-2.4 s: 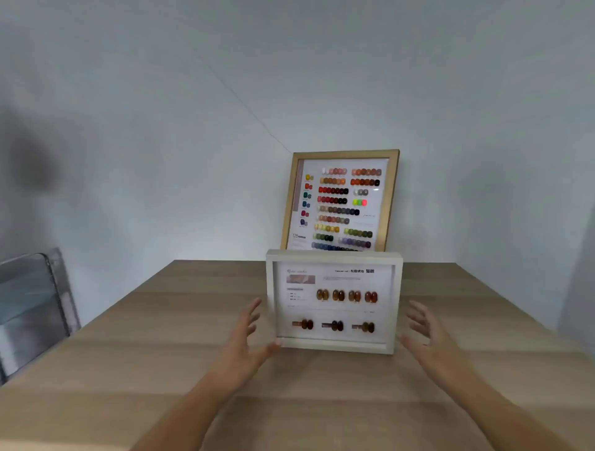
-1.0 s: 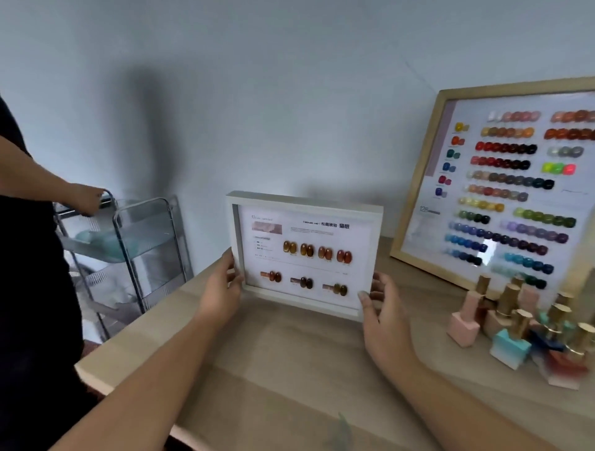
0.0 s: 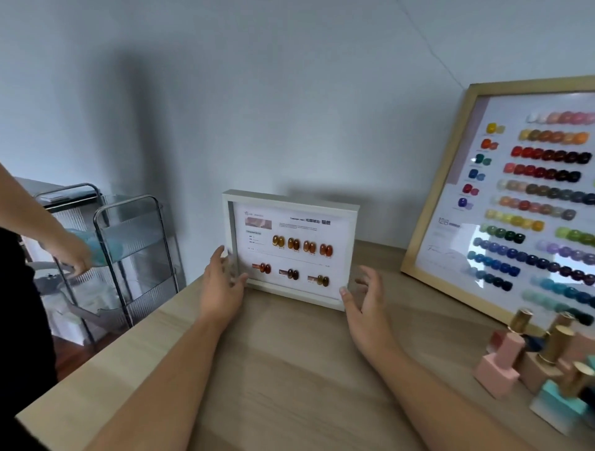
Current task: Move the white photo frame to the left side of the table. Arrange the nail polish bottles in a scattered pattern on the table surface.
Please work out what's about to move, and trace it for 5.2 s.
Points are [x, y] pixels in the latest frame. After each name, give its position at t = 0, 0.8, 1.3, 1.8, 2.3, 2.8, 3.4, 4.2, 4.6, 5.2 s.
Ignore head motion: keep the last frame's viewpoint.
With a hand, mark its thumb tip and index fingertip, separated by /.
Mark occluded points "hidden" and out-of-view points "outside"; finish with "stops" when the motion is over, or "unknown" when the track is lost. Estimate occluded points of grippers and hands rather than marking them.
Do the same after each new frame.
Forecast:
teal nail polish bottle: [561, 403] [561, 403] [570, 409] [588, 430] outside outside stops
left hand: [245, 274]/[223, 246] outside/[572, 372] [590, 437]/[578, 397] [589, 446]/[583, 410] outside outside outside outside outside/[590, 364] outside
right hand: [341, 288]/[356, 266] outside outside outside outside outside outside outside outside outside

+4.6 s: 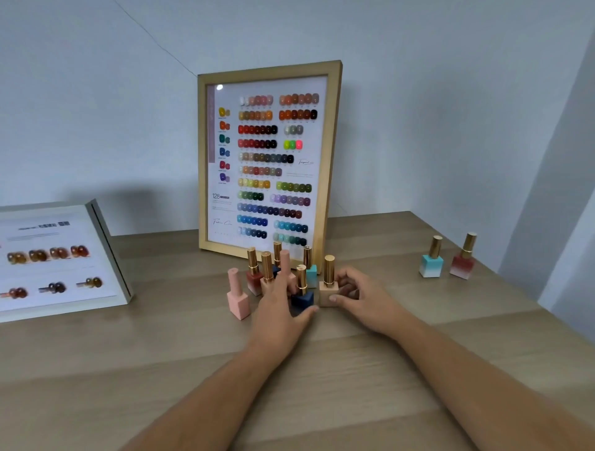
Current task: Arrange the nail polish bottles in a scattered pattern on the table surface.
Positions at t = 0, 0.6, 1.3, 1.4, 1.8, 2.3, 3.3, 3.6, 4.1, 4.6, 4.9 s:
dark blue nail polish bottle: [302, 293] [396, 281] [441, 273] stops
beige nail polish bottle: [328, 287] [467, 281] [482, 276] stops
pink nail polish bottle: [238, 299] [238, 299] [238, 299] [238, 299] [238, 299] [238, 299] [325, 291] [395, 276] [411, 263] stops
teal nail polish bottle: [310, 270] [310, 270] [310, 270] [310, 270] [310, 270] [310, 270] [381, 284] [467, 296] [492, 295] stops
left hand: [316, 305]/[290, 270] [403, 294]/[402, 272] [443, 283]/[444, 263] [441, 283]/[439, 263] [368, 303]/[366, 289] [245, 308]/[214, 279] [337, 307]/[328, 281] [407, 289]/[395, 268] [424, 275]/[410, 259] [400, 282]/[381, 254] [332, 292]/[326, 271]
right hand: [327, 296]/[327, 281] [463, 290]/[467, 279] [482, 284]/[485, 271] [483, 283]/[491, 268] [460, 306]/[467, 293] [312, 285]/[317, 259] [382, 289]/[382, 271] [468, 301]/[469, 283] [492, 300]/[494, 282] [507, 295]/[523, 283] [369, 288]/[370, 273]

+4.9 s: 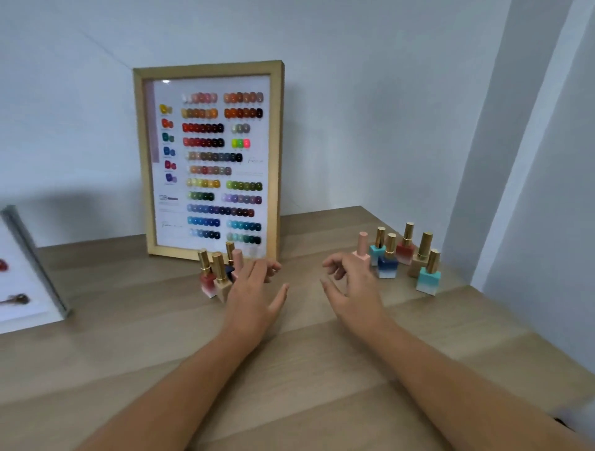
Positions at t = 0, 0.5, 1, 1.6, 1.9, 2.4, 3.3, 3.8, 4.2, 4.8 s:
beige nail polish bottle: [221, 281] [223, 278] [225, 275] [293, 272] [354, 272] [384, 267] [384, 272] stops
pink nail polish bottle: [238, 264] [240, 276] [246, 271] [352, 278] [430, 289] [447, 290] stops
red nail polish bottle: [207, 278] [207, 278] [207, 278] [207, 278] [207, 278] [207, 278] [207, 278] [209, 275] [205, 274] [305, 274]
dark blue nail polish bottle: [230, 263] [230, 263] [230, 263] [230, 263] [230, 263] [230, 263] [230, 263] [233, 268] [234, 270] [350, 274]
left hand: [286, 286]/[280, 266] [226, 291]/[213, 269] [226, 275]/[219, 267] [299, 272]/[293, 269] [363, 274]/[356, 269] [394, 265]/[387, 261] [230, 281]/[222, 276] [219, 286]/[203, 266] [217, 283]/[206, 272] [322, 286]/[305, 270]
right hand: [320, 279]/[321, 265] [241, 284]/[247, 266] [238, 273]/[243, 267] [347, 285]/[349, 270] [425, 295]/[429, 282] [444, 295]/[449, 282] [272, 287]/[271, 273] [230, 277]/[237, 247] [231, 276]/[231, 253] [344, 283]/[349, 259]

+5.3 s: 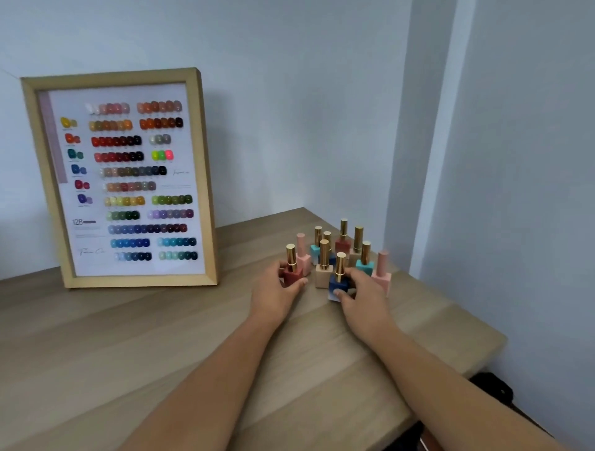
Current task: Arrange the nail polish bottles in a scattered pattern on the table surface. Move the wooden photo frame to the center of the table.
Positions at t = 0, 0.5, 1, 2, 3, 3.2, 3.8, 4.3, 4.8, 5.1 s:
wooden photo frame: [125, 181] [125, 181] [125, 181] [139, 180] [131, 173] stops
left hand: [306, 279]/[292, 262] [306, 284]/[287, 258] [201, 291]/[188, 276] [79, 261]/[55, 251] [70, 272]/[49, 258] [71, 266]/[52, 254] [72, 258]/[48, 248] [66, 263]/[39, 232] [66, 263]/[39, 233] [70, 265]/[40, 238]
right hand: [335, 289]/[340, 264] [337, 286]/[343, 261] [254, 286]/[256, 267] [209, 251]/[215, 232] [211, 230]/[220, 211] [208, 226]/[217, 209] [206, 227]/[214, 208] [208, 227]/[214, 199] stops

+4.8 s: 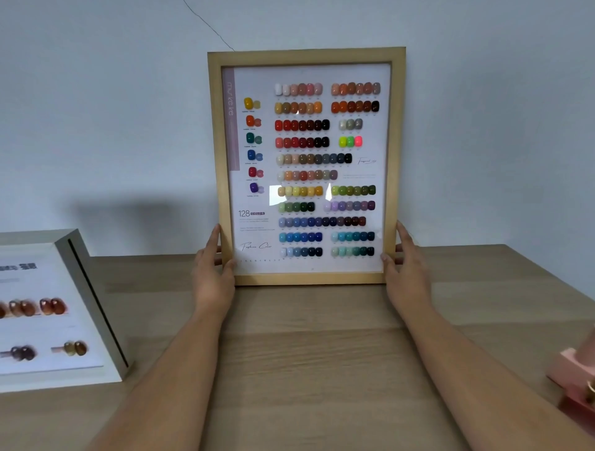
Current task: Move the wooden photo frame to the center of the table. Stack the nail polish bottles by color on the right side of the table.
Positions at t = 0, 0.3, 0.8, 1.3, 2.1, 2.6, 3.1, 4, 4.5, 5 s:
wooden photo frame: [308, 168] [306, 168] [291, 176] stops
red nail polish bottle: outside outside outside outside outside [590, 283] [572, 279] [554, 270] [568, 268] [568, 268]
red nail polish bottle: [581, 407] [581, 407] [581, 407] [581, 407] [566, 335] [539, 274] [534, 276] [537, 269] [554, 266] [554, 266]
left hand: [229, 259]/[215, 223] [233, 263]/[215, 229] [294, 283]/[286, 255] outside [571, 307]/[569, 301] [544, 255]/[531, 252] [544, 272]/[529, 258] [539, 278]/[523, 265] [543, 298]/[532, 289] outside
right hand: [384, 252]/[400, 219] [383, 255]/[400, 220] [406, 280]/[404, 266] outside outside [591, 260]/[577, 255] [575, 276]/[569, 253] [554, 279]/[549, 254] outside outside

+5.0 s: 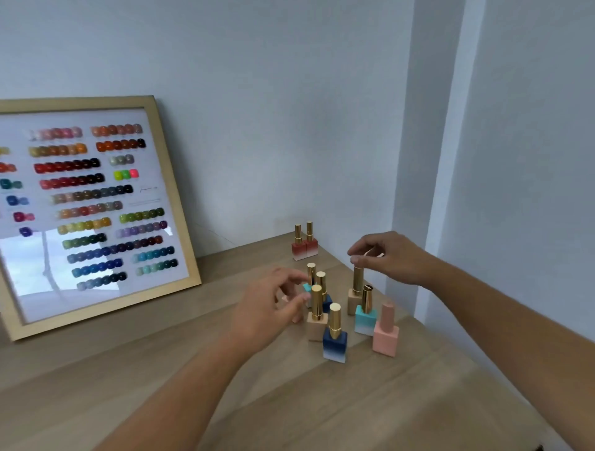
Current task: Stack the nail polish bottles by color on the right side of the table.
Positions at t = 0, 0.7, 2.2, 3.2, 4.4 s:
beige nail polish bottle: [356, 295] [346, 254] [316, 249] [308, 242] [306, 230]
beige nail polish bottle: [316, 320] [297, 258] [301, 250] [297, 243] [295, 226]
left hand: [309, 293]/[313, 279] [294, 226]/[299, 217] [304, 255]/[294, 245] [300, 248]/[289, 241] [317, 259]/[322, 254]
right hand: [351, 258]/[346, 253] [346, 227]/[340, 223] [321, 252]/[322, 239] [312, 246]/[311, 236] [358, 260]/[355, 263]

